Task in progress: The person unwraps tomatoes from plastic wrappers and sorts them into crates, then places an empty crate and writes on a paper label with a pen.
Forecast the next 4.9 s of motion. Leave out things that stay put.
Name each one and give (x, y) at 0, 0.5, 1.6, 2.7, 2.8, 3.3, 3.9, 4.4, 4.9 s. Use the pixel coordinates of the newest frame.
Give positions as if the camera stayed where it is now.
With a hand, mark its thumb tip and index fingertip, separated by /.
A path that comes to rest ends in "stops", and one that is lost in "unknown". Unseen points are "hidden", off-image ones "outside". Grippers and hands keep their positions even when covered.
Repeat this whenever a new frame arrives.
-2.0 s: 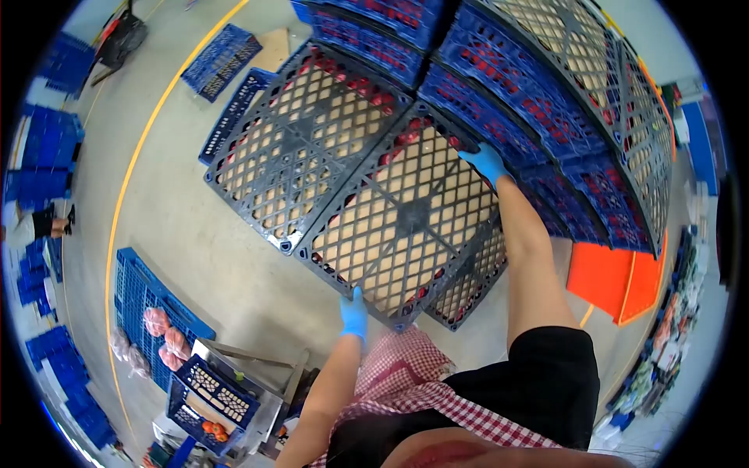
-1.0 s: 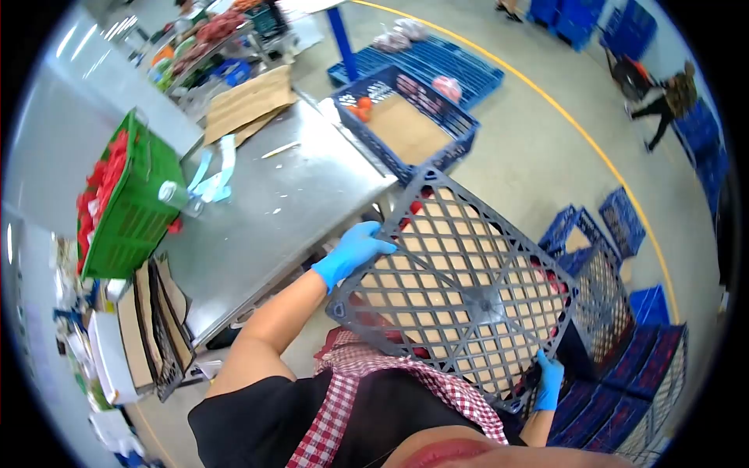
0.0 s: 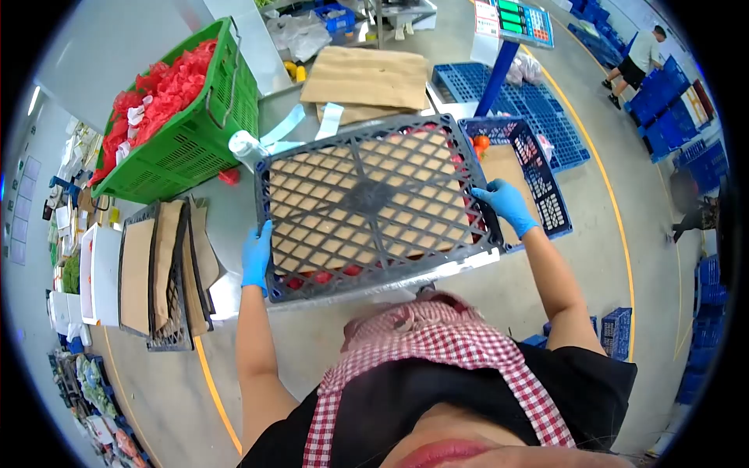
blue plastic tomato crate: (372, 205) (372, 209) (405, 210) stops
black lattice crate lid: (369, 197) (386, 200) (361, 205) (304, 225) (207, 103) (160, 292) (200, 246) stops
brown cardboard cover sheet: (369, 202) (373, 208) (407, 217) (407, 217) (407, 217) (402, 191) (404, 173) (240, 242) (144, 263)
left hand: (268, 223)/(268, 229) (274, 272)/(269, 297) (300, 297)/(309, 297) (274, 320)/(275, 307) (229, 327)/(226, 307) (189, 370)/(184, 357) (282, 221)/(279, 212) (192, 313)/(200, 311) (153, 293)/(157, 307)
right hand: (475, 192)/(487, 201) (494, 232)/(501, 250) (473, 236)/(461, 238) (507, 240)/(493, 195) (533, 130)/(482, 90) (444, 186)/(442, 169) (495, 160)/(488, 160) (438, 217)/(431, 200) (421, 236)/(421, 206)

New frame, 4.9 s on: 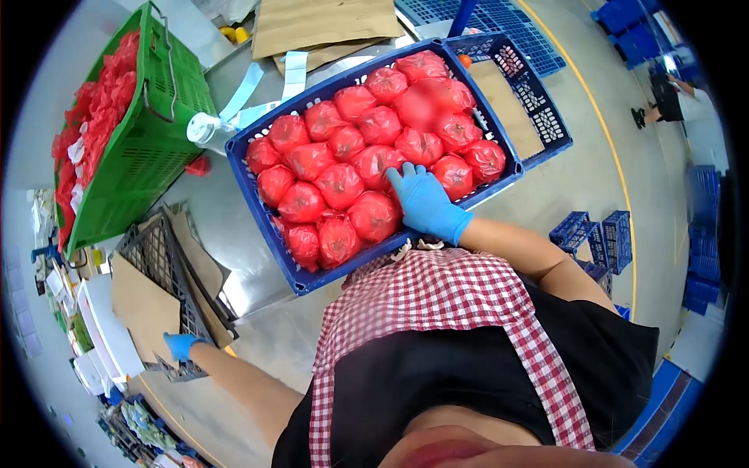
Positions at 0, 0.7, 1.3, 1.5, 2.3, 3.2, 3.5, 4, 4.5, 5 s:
bunch of red plastic wrappers: hidden (398, 144) (421, 151) (428, 154) (422, 154) (461, 147) (481, 160) (435, 141) (445, 140) (459, 90)
bunch of red plastic wrappers: hidden hidden hidden hidden (326, 249) (265, 226) (312, 228) (249, 220) (263, 209) (289, 199)
left hand: (164, 332)/(173, 340) (374, 222)/(376, 219) (358, 203)/(341, 165) (361, 197)/(334, 155) (344, 252)/(326, 214) (264, 215)/(253, 200) (314, 220)/(319, 191) (224, 187)/(226, 179) (265, 186)/(261, 172) (351, 160)/(335, 133)
right hand: (404, 206)/(396, 172) (409, 138)/(398, 139) (379, 172)/(374, 161) (388, 145)/(386, 130) (420, 143)/(414, 125) (455, 144)/(457, 121) (450, 196)/(442, 174) (426, 133)/(424, 105) (428, 132)/(423, 120) (421, 117)/(411, 110)

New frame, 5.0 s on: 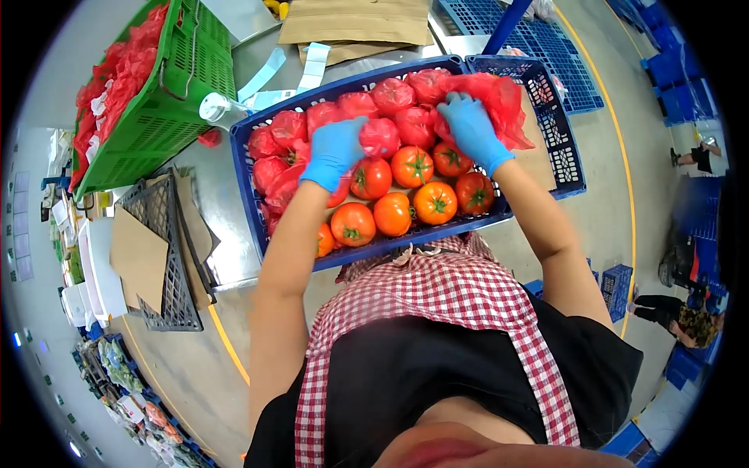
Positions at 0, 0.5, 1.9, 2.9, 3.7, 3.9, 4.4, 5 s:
bunch of red plastic wrappers: (491, 103) (472, 91) (436, 43) (459, 73) (340, 179) (303, 235) (103, 124) (138, 35)
bunch of red plastic wrappers: (307, 173) (342, 161) (282, 134) (317, 125) (309, 200) (297, 245) (100, 129) (133, 39)
left hand: (376, 147)/(365, 119) (377, 146)/(391, 126) (273, 111)/(271, 101) (320, 104)/(321, 84) (339, 168)/(341, 155) (295, 230)/(298, 220) (71, 133)/(76, 120) (161, 35)/(167, 48)
right hand: (450, 121)/(442, 112) (443, 90)/(441, 76) (449, 20)/(452, 13) (480, 47)/(471, 37) (323, 195)/(311, 159) (276, 246)/(268, 223) (317, 142)/(320, 92) (404, 159)/(394, 114)

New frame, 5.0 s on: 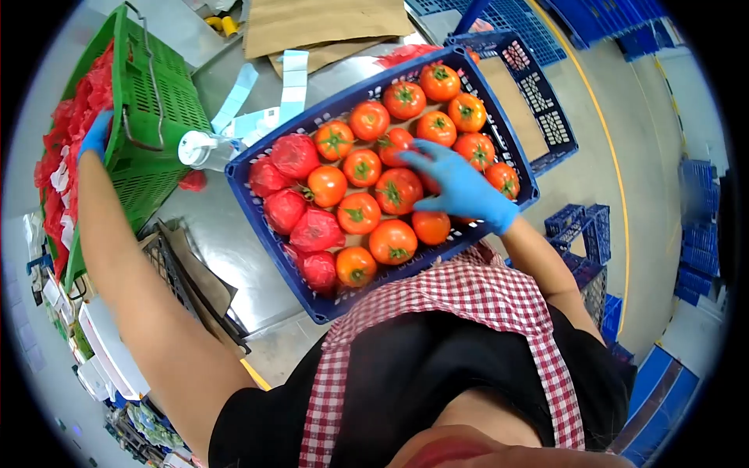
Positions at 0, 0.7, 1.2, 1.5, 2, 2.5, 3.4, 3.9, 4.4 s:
tomato: (424, 196) (420, 188) (479, 146) (507, 126) (504, 91) stops
tomato: (398, 191) (398, 191) (350, 215) (344, 234) (312, 248) (350, 236) (518, 151) (528, 133) (539, 110)
tomato: (435, 130) (435, 130) (435, 130) (435, 130) (435, 130) (390, 181) (544, 114) (533, 87) (533, 87)
tomato: (358, 213) hidden hidden hidden hidden hidden (544, 122) (571, 134) (571, 134)
tomato: (467, 112) (467, 112) (467, 112) (467, 112) (467, 112) (467, 112) (467, 112) (467, 112) (484, 123)
tomato: (440, 82) (440, 82) (440, 82) (440, 82) (440, 82) (440, 82) (440, 82) (440, 82) (406, 112)
left hand: (116, 103)/(128, 112) (405, 221)/(366, 189) (380, 231)/(335, 206) (372, 247)/(329, 224) (332, 264)/(309, 236) (367, 251)/(330, 233) (557, 182)/(551, 119) (374, 211)/(329, 190) (382, 166)/(355, 126)
right hand: (421, 203)/(403, 156) (429, 200)/(403, 184) (518, 142)/(473, 136) (531, 126)/(510, 114) (471, 136)/(461, 115) (400, 205)/(381, 166) (571, 124)/(528, 109) (544, 134)/(529, 130) (417, 150)/(396, 110)

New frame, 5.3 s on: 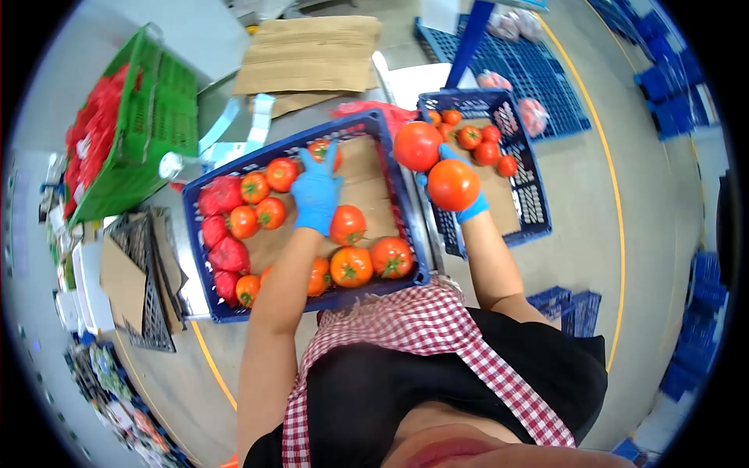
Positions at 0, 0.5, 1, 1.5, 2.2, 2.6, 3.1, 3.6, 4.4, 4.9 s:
tomato: (453, 185) (480, 179) hidden hidden hidden hidden hidden hidden hidden hidden
tomato: (324, 156) (333, 138) (481, 120) hidden hidden hidden hidden hidden hidden hidden
tomato: hidden (318, 187) (478, 145) hidden hidden hidden hidden hidden hidden hidden
tomato: (346, 225) (346, 225) (346, 225) (346, 225) (369, 187) (458, 148) (486, 182) (484, 171) stops
tomato: (282, 174) (282, 174) (282, 174) (287, 169) (278, 202) (435, 181) (470, 196) hidden hidden hidden
tomato: (254, 187) (254, 187) (254, 187) (273, 189) (311, 194) (416, 143) (468, 173) hidden hidden hidden
tomato: (316, 276) (316, 276) (316, 276) (316, 276) (316, 276) (316, 276) (316, 276) (316, 276) (294, 254) (407, 191)
tomato: (351, 267) (351, 267) (351, 267) (351, 267) (351, 267) (351, 267) (351, 267) (351, 267) (341, 231) (443, 168)
tomato: (391, 257) (391, 257) (391, 257) (391, 257) (391, 257) (391, 257) (391, 257) (391, 257) (379, 250) (460, 230)
left hand: (338, 178)/(331, 140) (332, 142)/(328, 138) (444, 122)/(426, 97) (306, 171)/(272, 154) (283, 217)/(296, 181) (436, 196)/(449, 141) (312, 219)/(288, 193) (294, 280)/(282, 247) (287, 260)/(291, 235) (390, 182)/(400, 178)
right hand: (443, 147)/(427, 145) (495, 172)/(496, 168) (494, 124)/(479, 115) (487, 124)/(477, 118) (384, 199)/(352, 169) (494, 149)/(452, 131) (505, 185)/(485, 182) (368, 274)/(337, 242) (340, 246)/(340, 234) (480, 180)/(423, 175)

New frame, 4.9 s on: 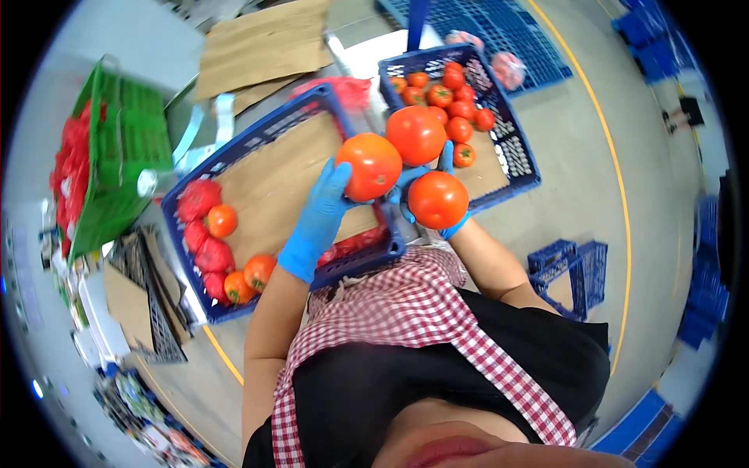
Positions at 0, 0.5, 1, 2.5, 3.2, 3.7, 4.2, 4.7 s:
tomato: (276, 230) (276, 230) (276, 230) (511, 148) hidden hidden hidden hidden
tomato: (367, 166) (467, 153) (442, 163) (442, 163) hidden hidden hidden hidden
tomato: (415, 135) (502, 176) (502, 176) (502, 176) (502, 176) (502, 176) (502, 176) hidden
tomato: (438, 199) (481, 175) (449, 185) (450, 185) hidden hidden hidden hidden
tomato: (261, 271) (261, 271) (266, 276) (483, 148) hidden hidden hidden hidden
tomato: (240, 287) (240, 287) (240, 287) (241, 285) (261, 272) (220, 287) (432, 164) (480, 171)
tomato: (221, 220) (221, 220) (221, 220) (221, 220) (221, 220) (232, 217) (469, 139) (497, 163)
left hand: (343, 161)/(359, 153) (426, 183)/(419, 150) (296, 287)/(263, 255) (250, 279)/(217, 266) (272, 279)/(241, 262) (187, 304)/(206, 273) (310, 188)/(280, 147) (235, 241)/(193, 236)
right hand: (451, 140)/(386, 145) (488, 154)/(473, 151) (452, 157)/(457, 147) (523, 149)/(505, 148) (258, 227)/(239, 201) (211, 232)/(214, 224) (499, 142)/(458, 121) (503, 167)/(501, 164)

